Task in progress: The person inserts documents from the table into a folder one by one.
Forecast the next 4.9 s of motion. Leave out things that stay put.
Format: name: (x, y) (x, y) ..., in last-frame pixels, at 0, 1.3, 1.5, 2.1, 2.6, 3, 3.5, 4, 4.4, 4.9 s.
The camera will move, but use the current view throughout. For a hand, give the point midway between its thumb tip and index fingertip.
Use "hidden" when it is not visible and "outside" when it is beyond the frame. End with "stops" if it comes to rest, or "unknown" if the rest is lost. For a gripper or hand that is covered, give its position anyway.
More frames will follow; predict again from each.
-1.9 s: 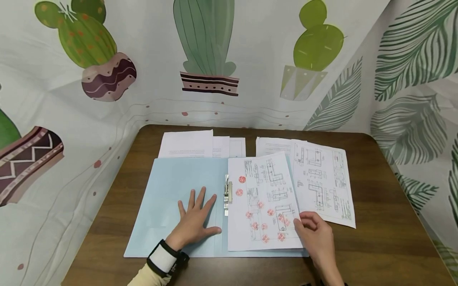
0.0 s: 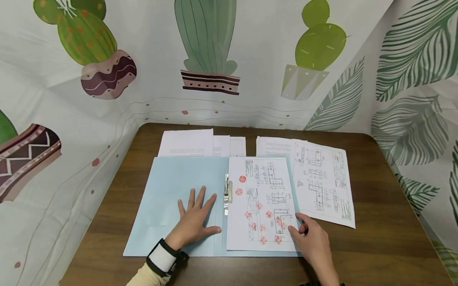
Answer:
right hand: (289, 221) (314, 187) (318, 181) (336, 179) (358, 180) (374, 181) (379, 182) (368, 181) (354, 180) (342, 182)

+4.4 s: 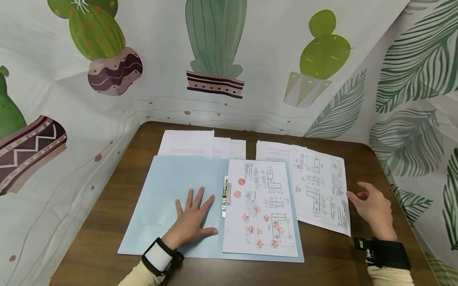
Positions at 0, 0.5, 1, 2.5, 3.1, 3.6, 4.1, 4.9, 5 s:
technical drawing sheet: (319, 189) (319, 188) (320, 188) (321, 188) (321, 189) (323, 189) (325, 190) (330, 189) (334, 187)
right hand: (352, 188) (340, 189) (336, 191) (336, 192) (337, 192) (348, 192) (350, 198) (363, 191) (370, 188)

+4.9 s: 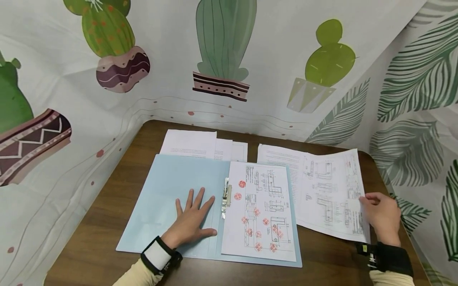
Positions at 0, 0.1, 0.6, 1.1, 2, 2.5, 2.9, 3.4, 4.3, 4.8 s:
technical drawing sheet: (330, 195) (334, 192) (359, 181) (356, 181) (291, 196) (277, 199) (268, 203) (262, 209) stops
right hand: (363, 197) (369, 195) (405, 187) (401, 188) (322, 196) (307, 199) (297, 202) (289, 207) stops

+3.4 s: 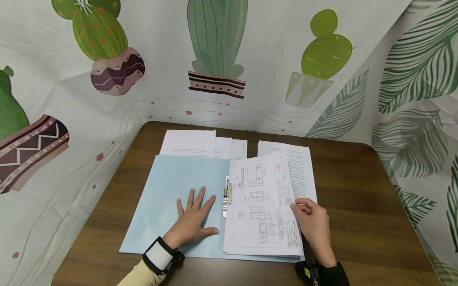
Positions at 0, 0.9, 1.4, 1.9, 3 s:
right hand: (290, 203) (288, 203) (287, 205) (286, 206) (282, 210)

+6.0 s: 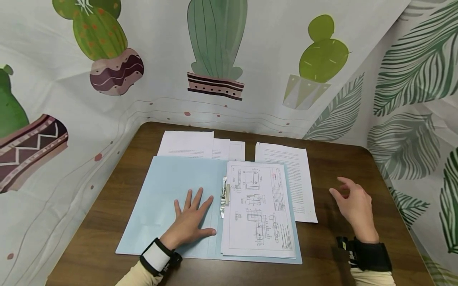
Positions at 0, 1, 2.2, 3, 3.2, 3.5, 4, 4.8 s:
right hand: (332, 183) (314, 182) (309, 182) (306, 182) (305, 182) (304, 183) (303, 184) (310, 181)

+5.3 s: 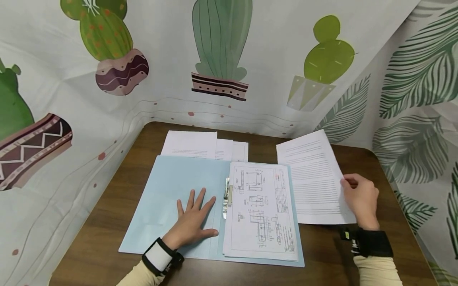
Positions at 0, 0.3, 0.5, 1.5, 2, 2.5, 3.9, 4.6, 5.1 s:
printed text sheet: (315, 180) (332, 176) (346, 177) (332, 176) (303, 183) (282, 190) (263, 203) (261, 208) (260, 208)
right hand: (340, 177) (367, 178) (384, 180) (371, 181) (336, 184) (313, 191) (291, 201) (284, 209) (279, 216)

